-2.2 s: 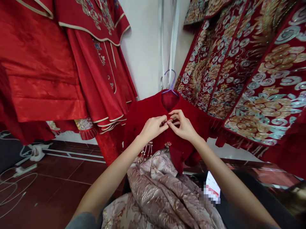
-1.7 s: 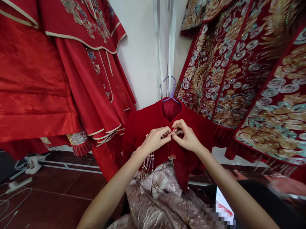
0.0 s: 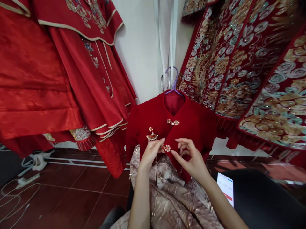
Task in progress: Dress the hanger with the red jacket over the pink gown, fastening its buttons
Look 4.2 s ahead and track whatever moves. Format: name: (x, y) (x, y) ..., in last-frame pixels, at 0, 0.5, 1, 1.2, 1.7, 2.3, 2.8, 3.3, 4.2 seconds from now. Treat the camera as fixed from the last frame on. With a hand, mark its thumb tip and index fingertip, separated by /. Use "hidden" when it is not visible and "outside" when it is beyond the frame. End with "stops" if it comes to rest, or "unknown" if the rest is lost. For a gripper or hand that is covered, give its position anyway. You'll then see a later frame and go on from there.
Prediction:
left hand: (166, 139)/(166, 146) (158, 140)/(151, 132) (156, 136)/(150, 132) (155, 136)/(151, 131) (154, 135)/(152, 131) (155, 138)/(152, 131) (165, 155)/(165, 151) (162, 163)/(153, 142) (159, 157)/(159, 151)
right hand: (173, 152)/(175, 142) (159, 141)/(164, 141) (160, 135)/(162, 134) (160, 134)/(161, 133) (157, 133)/(158, 132) (159, 135)/(157, 132) (164, 156)/(165, 151) (164, 155)/(165, 153) (163, 153)/(163, 152)

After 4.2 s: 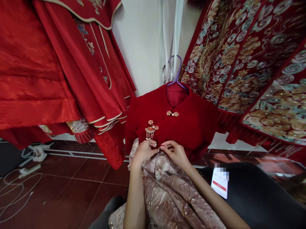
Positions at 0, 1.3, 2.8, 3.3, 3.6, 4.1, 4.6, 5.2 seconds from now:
red velvet jacket: (173, 126) (172, 126) (172, 126) (172, 127) (174, 128) (174, 128) (178, 128) (180, 128)
left hand: (158, 151)/(158, 145) (154, 145)/(157, 144) (155, 144)/(155, 142) (156, 133)/(155, 133) (156, 125)/(157, 125) (155, 125)/(154, 123) (173, 118)/(174, 113) (175, 116)/(174, 116)
right hand: (162, 147)/(162, 146) (163, 143)/(162, 143) (158, 144)/(158, 143) (164, 150)/(162, 148) (175, 151)/(173, 148) (178, 150)/(171, 148) (189, 145)/(181, 142) (192, 144)/(184, 141)

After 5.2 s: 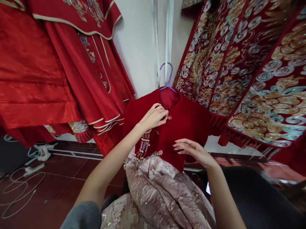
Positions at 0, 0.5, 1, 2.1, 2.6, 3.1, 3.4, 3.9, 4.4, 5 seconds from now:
red velvet jacket: (169, 130) (168, 129) (167, 130) (169, 128) (165, 109) (166, 110) (155, 123) (134, 149) stops
pink brocade gown: (159, 192) (159, 192) (159, 192) (159, 192) (159, 192) (159, 192) (159, 192) (159, 192) (160, 176) (159, 180)
left hand: (167, 118)/(166, 119) (167, 116)/(165, 115) (168, 118)/(167, 118) (158, 114)/(161, 105) (135, 115)/(135, 100) (129, 106)/(130, 101) unknown
right hand: (181, 145)/(175, 142) (182, 119)/(182, 115) (181, 135)/(178, 132) (178, 124)/(190, 112) (191, 121)/(201, 104) (207, 109)/(205, 108) unknown

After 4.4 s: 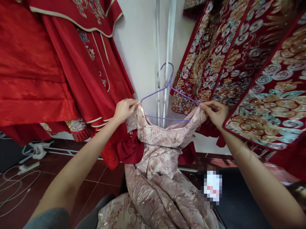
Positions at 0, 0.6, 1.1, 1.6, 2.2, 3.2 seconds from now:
left hand: (139, 103)/(141, 103) (139, 121)/(140, 122) (148, 107)/(150, 108) (144, 109)/(145, 109) (143, 108)/(144, 108) (127, 107)/(129, 112)
right hand: (201, 105)/(202, 105) (217, 128)/(217, 128) (222, 130)/(224, 130) (223, 126)/(221, 127) unknown

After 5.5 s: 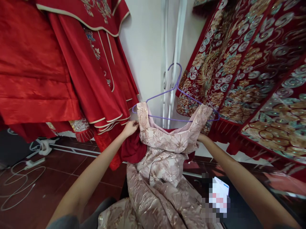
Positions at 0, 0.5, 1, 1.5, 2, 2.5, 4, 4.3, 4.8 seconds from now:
red velvet jacket: (134, 149) (134, 145) (169, 126) (175, 116) (179, 116) (180, 123) (172, 133) (172, 134) (173, 136)
left hand: (140, 125)/(141, 125) (140, 120)/(140, 119) (137, 115)/(139, 114) (134, 97)/(133, 95) (134, 109)/(138, 102) (159, 117)/(159, 119) (168, 126)/(170, 123) (170, 125)/(169, 125) (172, 125)/(173, 125)

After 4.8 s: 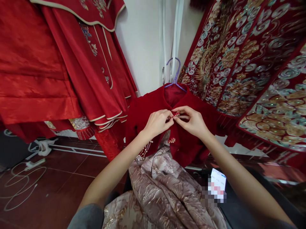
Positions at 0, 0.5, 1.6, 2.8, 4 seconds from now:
left hand: (172, 119)/(173, 120) (173, 119)/(174, 120) (167, 131)/(169, 129) (155, 128)/(154, 126) (153, 146)/(146, 137)
right hand: (175, 118)/(173, 112) (175, 118)/(173, 113) (171, 149)/(165, 141) (158, 127)/(156, 124) (164, 150)/(164, 148)

